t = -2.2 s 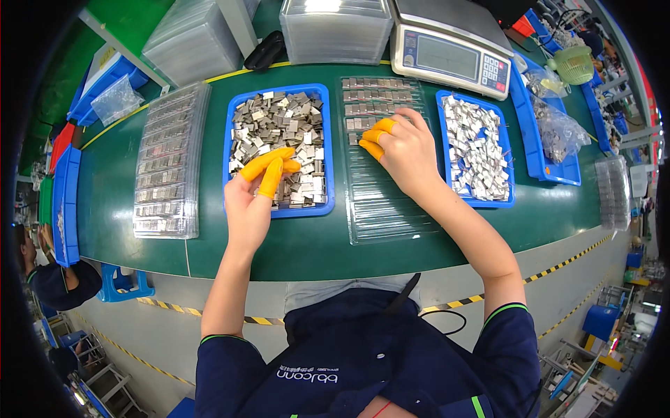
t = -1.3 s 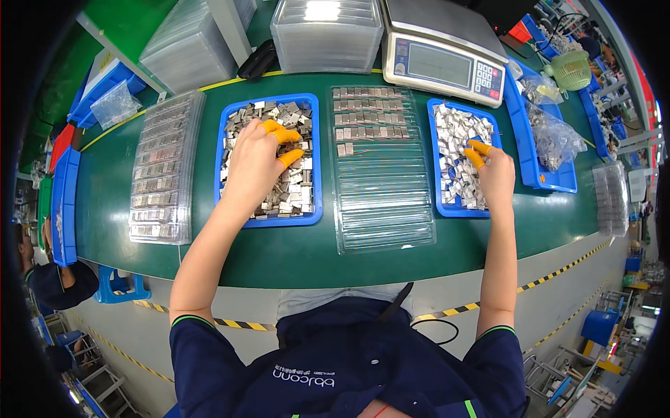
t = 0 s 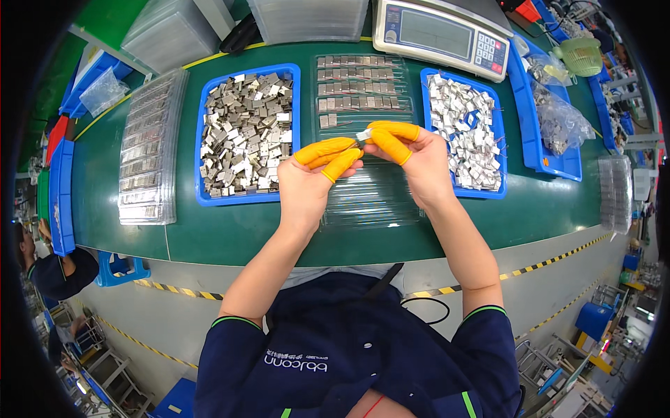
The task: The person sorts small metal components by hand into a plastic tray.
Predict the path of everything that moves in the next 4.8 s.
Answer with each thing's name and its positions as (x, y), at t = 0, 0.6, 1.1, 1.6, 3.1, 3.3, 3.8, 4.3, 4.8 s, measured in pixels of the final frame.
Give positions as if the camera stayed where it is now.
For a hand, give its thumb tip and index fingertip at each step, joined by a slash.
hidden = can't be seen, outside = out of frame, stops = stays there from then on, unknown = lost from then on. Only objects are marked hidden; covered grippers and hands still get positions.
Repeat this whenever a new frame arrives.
small metal shell: (356, 145) (357, 150) (363, 182) (350, 124) (341, 118) stops
small white connector insert: (363, 136) (364, 146) (369, 182) hidden hidden hidden hidden hidden hidden
small metal shell: hidden hidden hidden hidden hidden (279, 102) (313, 118) (334, 125) (336, 139)
small white connector insert: hidden hidden hidden hidden hidden (470, 123) (408, 95) (341, 123) (346, 138)
left hand: (349, 155)/(350, 142) (349, 158)/(348, 145) (349, 184)/(351, 171) (287, 146)/(288, 125) (280, 110)/(284, 95) (274, 108)/(276, 105) (305, 122)/(310, 114) (329, 137)/(329, 125) (328, 152)/(326, 140)
right hand: (378, 137)/(371, 126) (380, 149)/(374, 135) (370, 178)/(363, 164) (363, 129)/(361, 120) (465, 132)/(472, 126) (474, 126)/(482, 125) (421, 92)/(415, 93) (345, 132)/(345, 116) (356, 137)/(357, 114)

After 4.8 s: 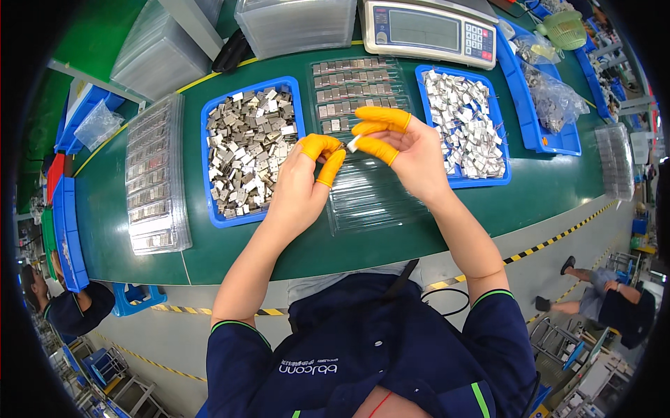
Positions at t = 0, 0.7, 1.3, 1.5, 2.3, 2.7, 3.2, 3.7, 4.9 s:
small metal shell: (343, 147) (351, 157) (359, 179) (346, 149) (355, 124) (349, 124) stops
small white connector insert: (353, 144) (357, 158) hidden hidden hidden hidden hidden hidden hidden
small metal shell: hidden hidden hidden hidden hidden hidden hidden (285, 116) (332, 177)
small white connector insert: hidden hidden hidden hidden hidden hidden hidden (410, 98) (337, 177)
left hand: (336, 160)/(333, 149) (338, 165)/(337, 152) (348, 189)/(350, 177) (337, 160)/(340, 147) (245, 146)/(247, 133) (287, 131)/(285, 116) (274, 131)/(275, 122) (279, 127)/(281, 101) (321, 182)/(323, 166)
right hand: (363, 143)/(360, 120) (364, 164)/(361, 144) (361, 185)/(355, 171) (352, 153)/(350, 145) (371, 127)/(373, 119) (462, 118)/(466, 109) (468, 121)/(472, 115) (418, 104)/(409, 87) (338, 179)/(334, 162)

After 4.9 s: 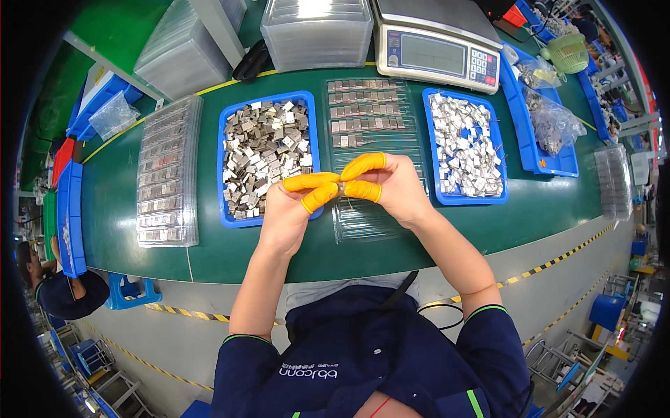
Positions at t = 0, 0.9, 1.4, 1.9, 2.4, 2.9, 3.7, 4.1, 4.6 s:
small metal shell: (341, 186) (364, 140) stops
small metal shell: hidden hidden hidden (278, 136) (344, 166) (349, 166) (377, 131) (370, 139) (374, 137)
small white connector insert: hidden hidden hidden (476, 122) (344, 152) (352, 164) hidden hidden hidden
left hand: (330, 190)/(332, 176) (255, 168)/(257, 154) (275, 152)/(273, 141) (272, 150)/(267, 141) (337, 172)/(337, 151) (340, 178)/(340, 162) (351, 163)/(348, 138) (362, 171)/(364, 145) (354, 159)/(356, 134)
right hand: (346, 189)/(342, 173) (379, 145)/(374, 138) (468, 145)/(474, 135) (478, 127)/(483, 122) (358, 157)/(354, 142) (360, 171)/(355, 158) (388, 139)/(389, 127) (385, 148)/(379, 139) (396, 137)/(395, 129)

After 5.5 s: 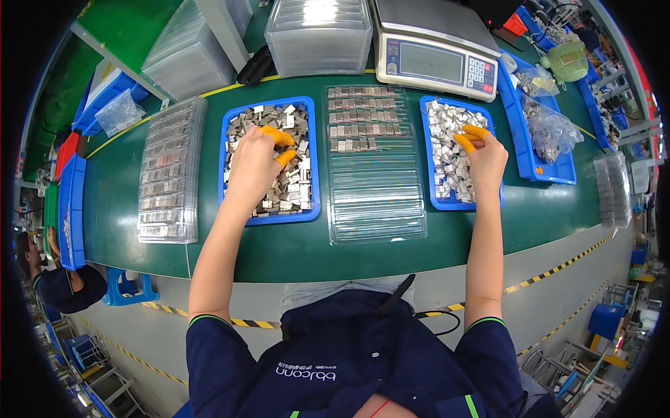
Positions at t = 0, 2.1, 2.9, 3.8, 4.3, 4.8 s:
small metal shell: hidden (355, 161) (359, 149) (344, 152) (385, 138) (379, 142)
left hand: (288, 155)/(285, 142) (347, 163)/(347, 148) (351, 158)/(347, 142) (338, 158)/(342, 160) (337, 160)/(341, 147) (232, 199)/(233, 187)
right hand: (462, 138)/(468, 128) (363, 174)/(368, 159) (377, 169)/(378, 156) (383, 172)/(386, 154) (405, 149)/(401, 132) (401, 148)/(398, 139)

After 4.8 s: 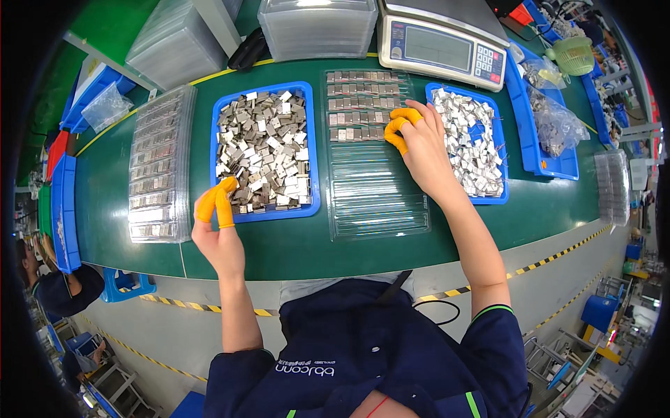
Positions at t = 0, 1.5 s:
left hand: (225, 196)/(226, 183) (308, 139)/(308, 125)
right hand: (403, 138)/(400, 128) (455, 122)/(461, 107)

